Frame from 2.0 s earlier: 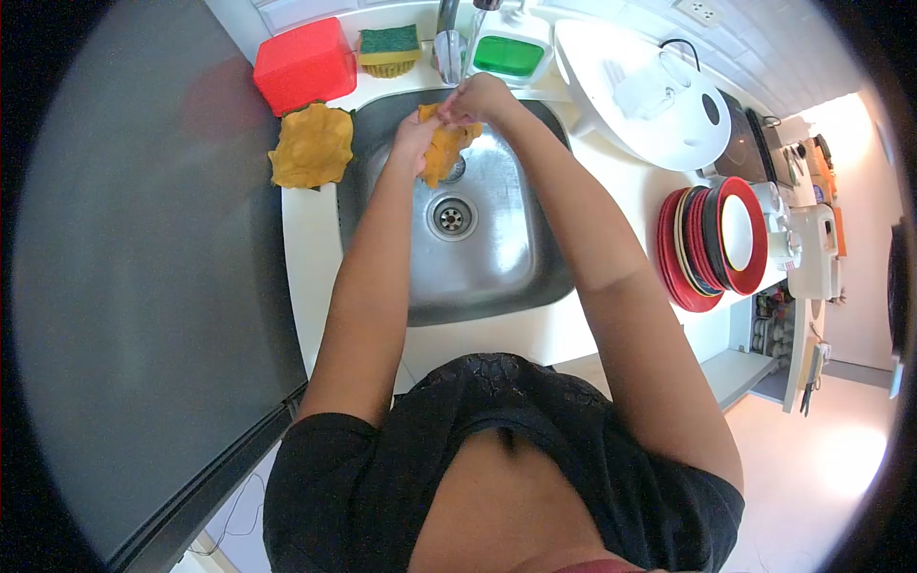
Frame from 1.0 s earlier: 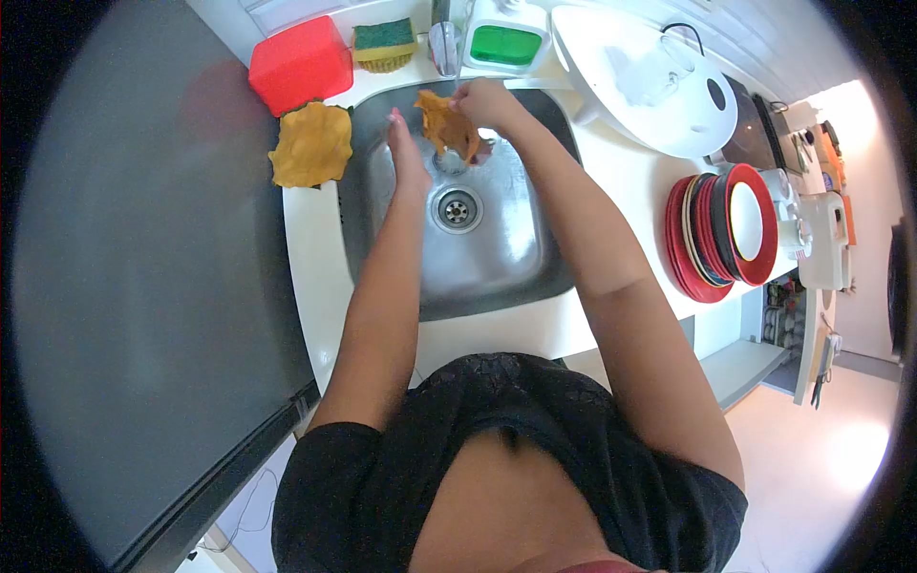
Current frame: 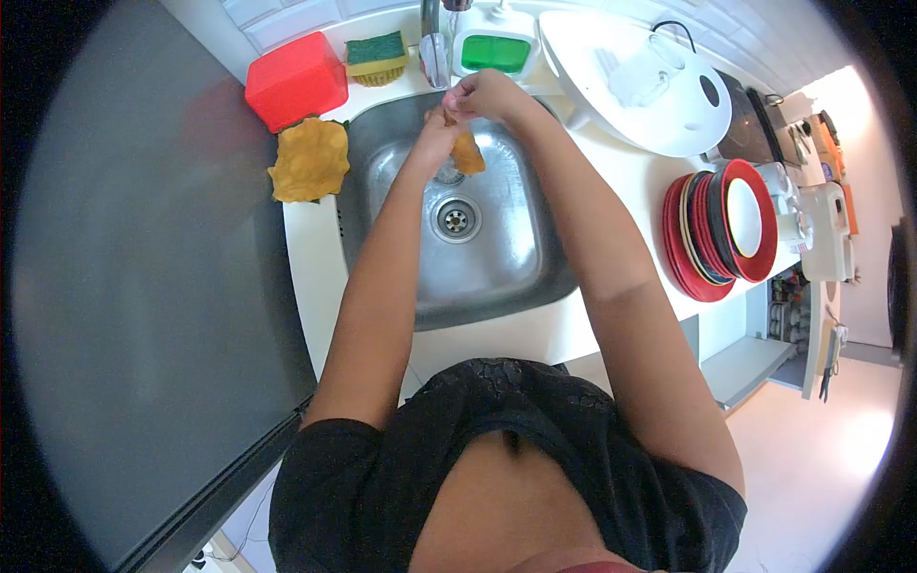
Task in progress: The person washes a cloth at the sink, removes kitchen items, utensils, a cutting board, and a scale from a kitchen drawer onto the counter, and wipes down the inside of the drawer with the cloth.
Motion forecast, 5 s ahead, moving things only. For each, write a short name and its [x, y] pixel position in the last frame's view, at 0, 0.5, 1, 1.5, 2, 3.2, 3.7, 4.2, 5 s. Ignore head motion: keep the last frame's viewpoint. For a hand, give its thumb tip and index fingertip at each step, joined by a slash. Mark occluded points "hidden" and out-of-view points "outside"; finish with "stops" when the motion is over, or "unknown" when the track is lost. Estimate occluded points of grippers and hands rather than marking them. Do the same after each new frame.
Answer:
yellow cloth: [466, 149] [475, 174] [445, 155] [427, 126] [436, 128] [454, 148] [466, 144] [479, 139] [513, 60]
left hand: [461, 123]/[455, 105] [504, 154]/[499, 142] [444, 106]/[444, 111] [400, 82]/[404, 90] [413, 84]/[417, 92] [466, 117]/[469, 119] [468, 130]/[469, 155] [488, 123]/[464, 113] [487, 38]/[480, 45]
right hand: [448, 107]/[453, 104] [466, 175]/[451, 165] [427, 167]/[430, 159] [436, 121]/[432, 117] [451, 126]/[444, 122] [436, 170]/[433, 162] [437, 195]/[439, 188] [502, 118]/[497, 101] outside

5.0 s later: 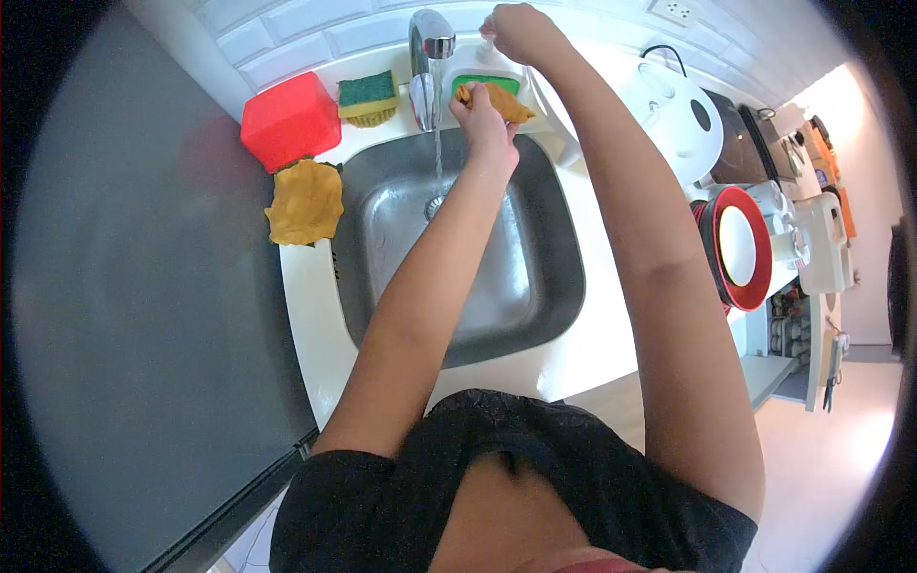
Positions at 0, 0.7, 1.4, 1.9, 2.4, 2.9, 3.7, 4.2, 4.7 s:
yellow cloth: [500, 102] [490, 143] [439, 180] [446, 209] [430, 195] [441, 200] [441, 203] [444, 209] [445, 182]
left hand: [474, 81]/[468, 86] [474, 127]/[456, 128] [408, 156]/[422, 157] [418, 179]/[443, 187] [402, 167]/[416, 173] [433, 163]/[431, 153] [419, 169]/[435, 171] [446, 173]/[446, 182] [455, 160]/[451, 147]
right hand: [500, 35]/[492, 34] [500, 36]/[487, 33] [435, 160]/[441, 164] [441, 173]/[451, 188] [429, 169]/[438, 177] [425, 159]/[429, 155] [433, 164]/[445, 178] [442, 144]/[436, 156] [431, 131]/[445, 144]

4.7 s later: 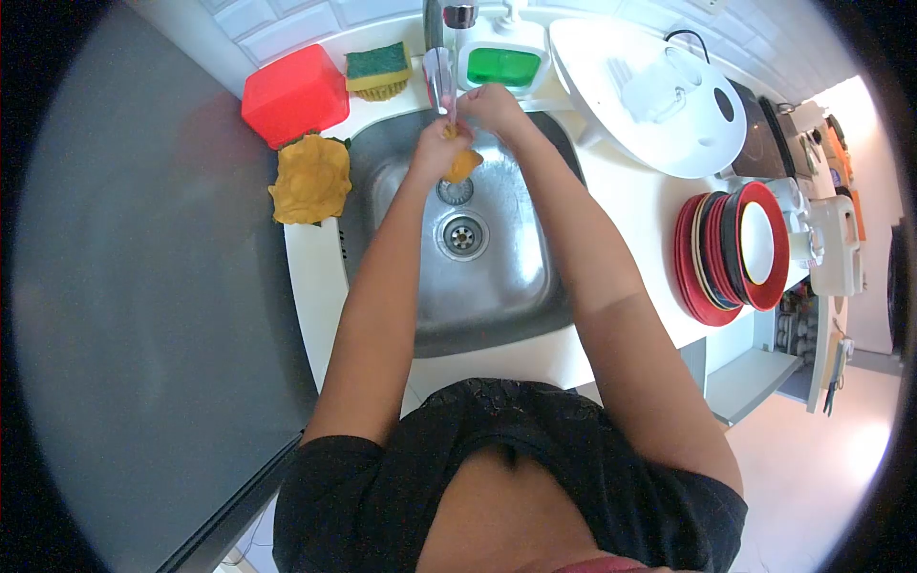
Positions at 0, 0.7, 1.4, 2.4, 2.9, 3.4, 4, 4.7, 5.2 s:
yellow cloth: [460, 159] [485, 212] hidden hidden [493, 266] [434, 246] [713, 469] [748, 457] [785, 389]
left hand: [470, 136]/[466, 123] [521, 181]/[533, 175] [516, 191]/[526, 197] [600, 237]/[602, 224] [447, 222]/[454, 204] [446, 206]/[452, 201] [744, 447]/[744, 438] [747, 411]/[748, 404] [749, 418]/[750, 410]
right hand: [446, 105]/[460, 120] [454, 227]/[447, 218] [459, 238]/[458, 234] [491, 233]/[507, 201] [545, 256]/[553, 254] [527, 302]/[525, 270] [707, 476]/[714, 455] [752, 459]/[753, 451] [792, 388]/[794, 384]

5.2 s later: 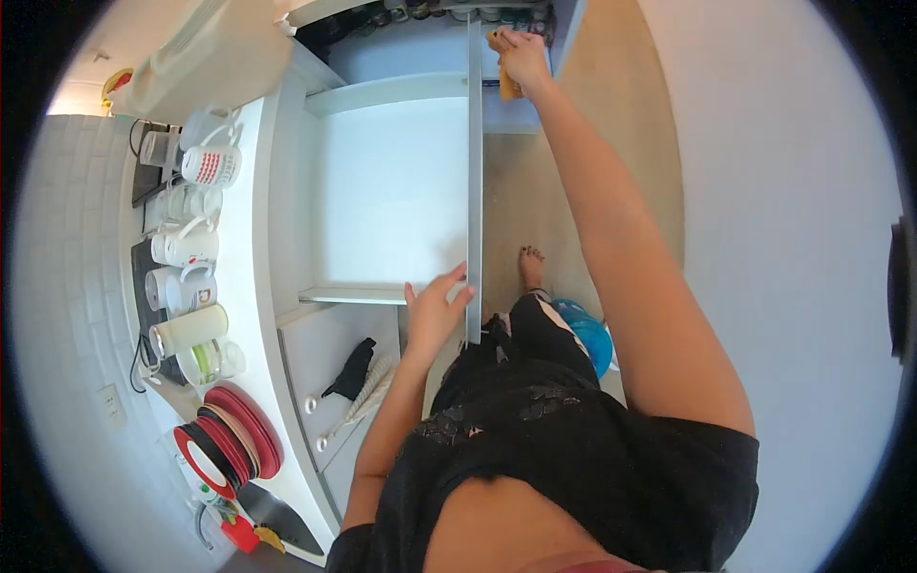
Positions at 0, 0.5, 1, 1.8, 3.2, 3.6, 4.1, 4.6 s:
yellow cloth: [506, 69] [481, 41] [476, 88] [511, 335] [472, 162] [471, 37] [583, 87] [486, 74]
left hand: [469, 289]/[464, 268] [471, 287]/[464, 267] [470, 281]/[464, 267] [434, 283]/[434, 266] [476, 308]/[465, 294] [478, 296]/[462, 293] [422, 302]/[419, 298] [386, 340]/[381, 336]
right hand: [503, 50]/[501, 37] [469, 9]/[465, 12] [475, 104]/[487, 91] [533, 352]/[523, 341] [508, 152]/[483, 146] [498, 28]/[478, 22] [584, 78]/[579, 73] [453, 59]/[446, 58]

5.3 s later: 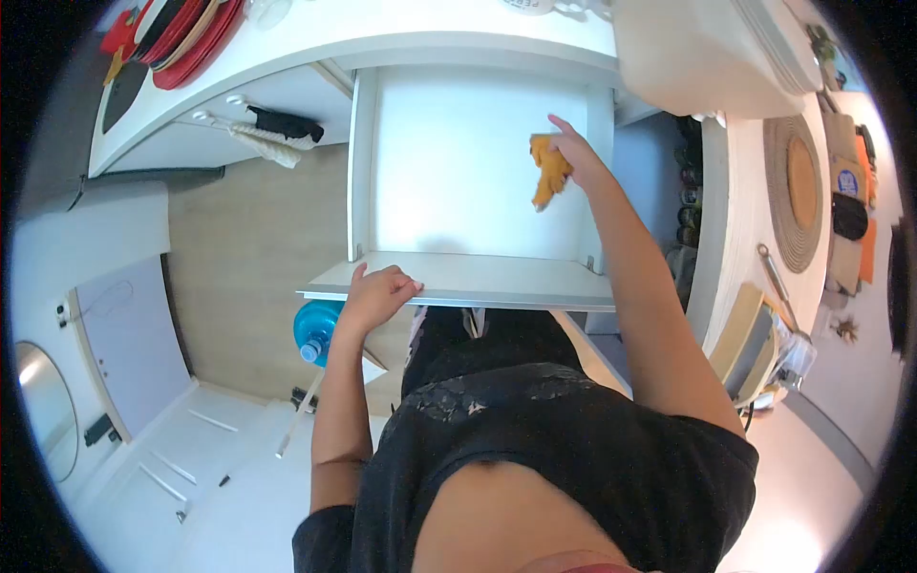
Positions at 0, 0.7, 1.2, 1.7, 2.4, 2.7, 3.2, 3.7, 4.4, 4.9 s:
yellow cloth: [549, 168] [493, 89] [485, 204] [512, 275] [782, 213] stops
shallow white drawer: [480, 56] [490, 65] [477, 122] [479, 154] [487, 162] [481, 146] stops
clear plastic bag of chopsticks: hidden hidden [567, 174] [567, 174] [567, 174] [567, 174] [535, 175] [567, 174] [299, 300] [304, 334]
left hand: [417, 285]/[410, 292] [368, 276]/[371, 262] [347, 206]/[345, 195] [328, 193]/[329, 194] [329, 212]/[330, 209] [298, 213]/[296, 204] [305, 219]/[303, 210] [379, 204]/[377, 187] [221, 354]/[247, 319] [265, 367]/[276, 354]
right hand: [549, 149]/[551, 123] [511, 75]/[502, 71] [504, 181]/[494, 177] [506, 243]/[502, 244] [774, 204]/[794, 200] [592, 187]/[630, 181] [587, 166]/[621, 171] [656, 144]/[662, 143] [346, 212]/[341, 175] [300, 269]/[297, 250]

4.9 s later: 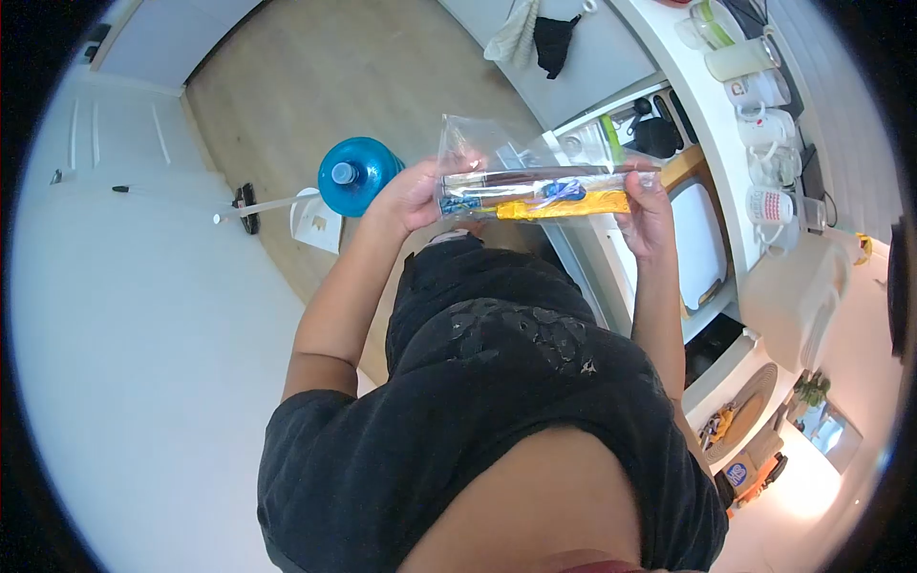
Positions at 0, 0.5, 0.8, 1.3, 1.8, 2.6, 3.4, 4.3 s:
clear plastic bag of chopsticks: [545, 186] [506, 156] [502, 149] [502, 107] [497, 130] [500, 133] [598, 225] [734, 409]
left hand: [469, 152]/[485, 159] [372, 128]/[375, 135] [365, 135]/[367, 135] [393, 83]/[408, 80] [413, 74]/[434, 71] [444, 65]/[445, 83] [615, 107]/[605, 105] [639, 164]/[636, 162]
right hand: [633, 175]/[630, 161] [607, 153]/[606, 144] [599, 143]/[596, 133] [597, 118]/[592, 103] [617, 126]/[621, 112] [487, 47]/[494, 47] [668, 208]/[658, 188] [749, 423]/[747, 418]

